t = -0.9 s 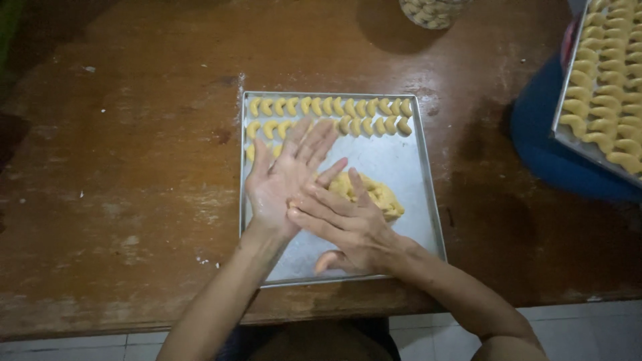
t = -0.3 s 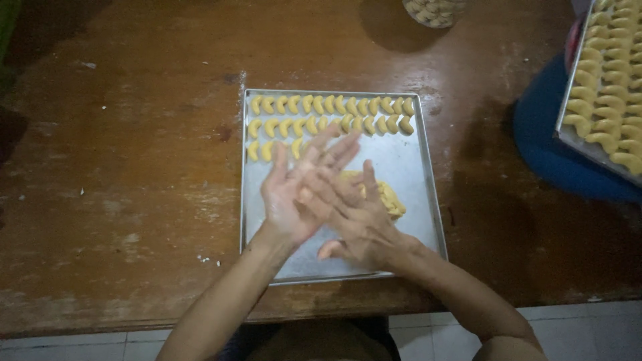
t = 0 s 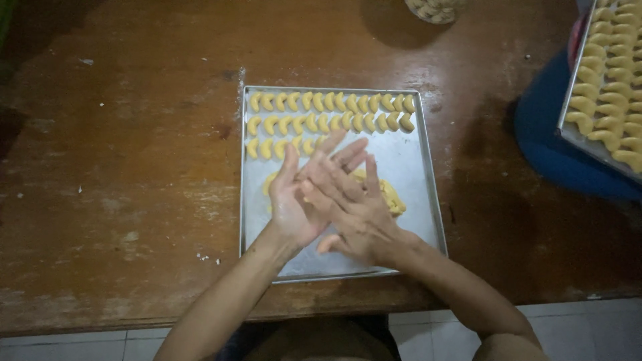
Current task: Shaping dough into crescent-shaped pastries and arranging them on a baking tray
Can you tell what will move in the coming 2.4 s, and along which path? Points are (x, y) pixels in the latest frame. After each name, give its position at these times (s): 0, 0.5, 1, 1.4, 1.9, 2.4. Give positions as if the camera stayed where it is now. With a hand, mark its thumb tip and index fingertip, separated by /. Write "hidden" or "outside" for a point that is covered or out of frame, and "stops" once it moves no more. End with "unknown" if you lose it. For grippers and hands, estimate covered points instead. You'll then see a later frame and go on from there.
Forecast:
small yellow dough piece: (311, 196) (319, 193) (354, 179) (359, 170) (342, 146) (333, 145)
left hand: (285, 144)/(340, 129) (289, 145)/(342, 130) (349, 173)/(361, 161) (352, 172)/(354, 149) (296, 139)/(296, 122) (295, 139)/(296, 125)
right hand: (317, 255)/(302, 182) (323, 213)/(330, 167) (355, 178)/(359, 167) (362, 167)/(367, 168) (343, 143)/(346, 145) (336, 143)/(337, 146)

